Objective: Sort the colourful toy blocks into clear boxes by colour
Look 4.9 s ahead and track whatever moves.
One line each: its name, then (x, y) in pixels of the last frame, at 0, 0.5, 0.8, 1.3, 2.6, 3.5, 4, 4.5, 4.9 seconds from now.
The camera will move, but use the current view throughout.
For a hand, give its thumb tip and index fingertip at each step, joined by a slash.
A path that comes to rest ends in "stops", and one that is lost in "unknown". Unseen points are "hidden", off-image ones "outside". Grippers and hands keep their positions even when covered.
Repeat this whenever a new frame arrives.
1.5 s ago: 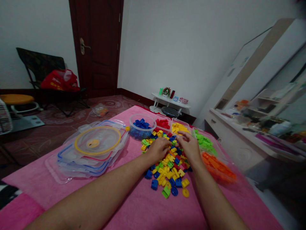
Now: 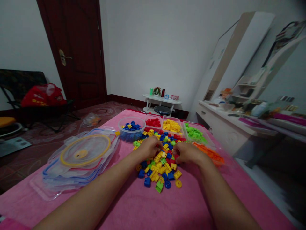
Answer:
left hand: (159, 149)/(162, 149) (162, 137)/(160, 135) (161, 140)/(163, 138) (155, 141)/(158, 139) (155, 142)/(158, 142) (161, 141)/(160, 140) (161, 139)/(162, 138) (159, 147)/(160, 145) (159, 144)/(159, 130)
right hand: (178, 160)/(176, 157) (159, 141)/(158, 136) (161, 141)/(161, 138) (160, 146)/(160, 144) (162, 151)/(160, 149) (162, 147)/(159, 136) (162, 149)/(164, 145) (172, 125)/(178, 119) (166, 140)/(166, 136)

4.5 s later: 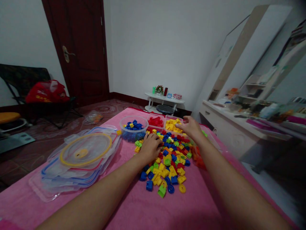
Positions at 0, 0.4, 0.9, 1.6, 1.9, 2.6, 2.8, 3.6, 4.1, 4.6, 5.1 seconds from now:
left hand: (162, 149)/(163, 146) (162, 145)/(163, 131) (160, 140)/(164, 137) (159, 141)/(163, 139) (154, 159)/(155, 152) (153, 160)/(155, 156) (152, 158)/(155, 155) (162, 140)/(165, 136) (160, 140)/(164, 135) (162, 140)/(165, 137) (162, 141)/(166, 138)
right hand: (177, 125)/(182, 120) (169, 142)/(169, 137) (169, 144)/(167, 138) (164, 149)/(163, 143) (167, 148)/(165, 143) (165, 150)/(162, 146) (164, 150)/(161, 143) (166, 139)/(165, 136) (164, 141)/(161, 137) (165, 141)/(163, 143) (164, 142)/(162, 144)

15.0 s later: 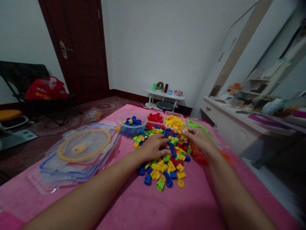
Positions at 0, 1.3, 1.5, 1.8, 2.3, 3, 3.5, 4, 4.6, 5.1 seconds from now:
left hand: (171, 151)/(170, 141) (172, 152)/(171, 144) (172, 151)/(171, 144) (171, 151)/(171, 144) (167, 149)/(168, 142) (165, 148)/(167, 142) (164, 145)/(162, 145) (166, 143)/(164, 144) (159, 153)/(161, 153) (161, 135)/(164, 134)

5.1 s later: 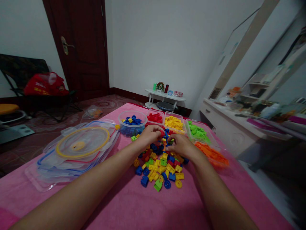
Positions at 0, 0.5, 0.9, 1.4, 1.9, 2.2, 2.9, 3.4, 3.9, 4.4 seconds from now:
left hand: (161, 135)/(164, 134) (159, 132)/(162, 130) (160, 135)/(163, 135) (161, 137)/(164, 138) (163, 140)/(166, 141) (163, 142)/(166, 144) (162, 146)/(167, 147) stops
right hand: (166, 149)/(168, 142) (170, 142)/(167, 137) (167, 142)/(168, 134) (164, 147)/(164, 138) (164, 148)/(163, 140) (164, 148)/(164, 144) stops

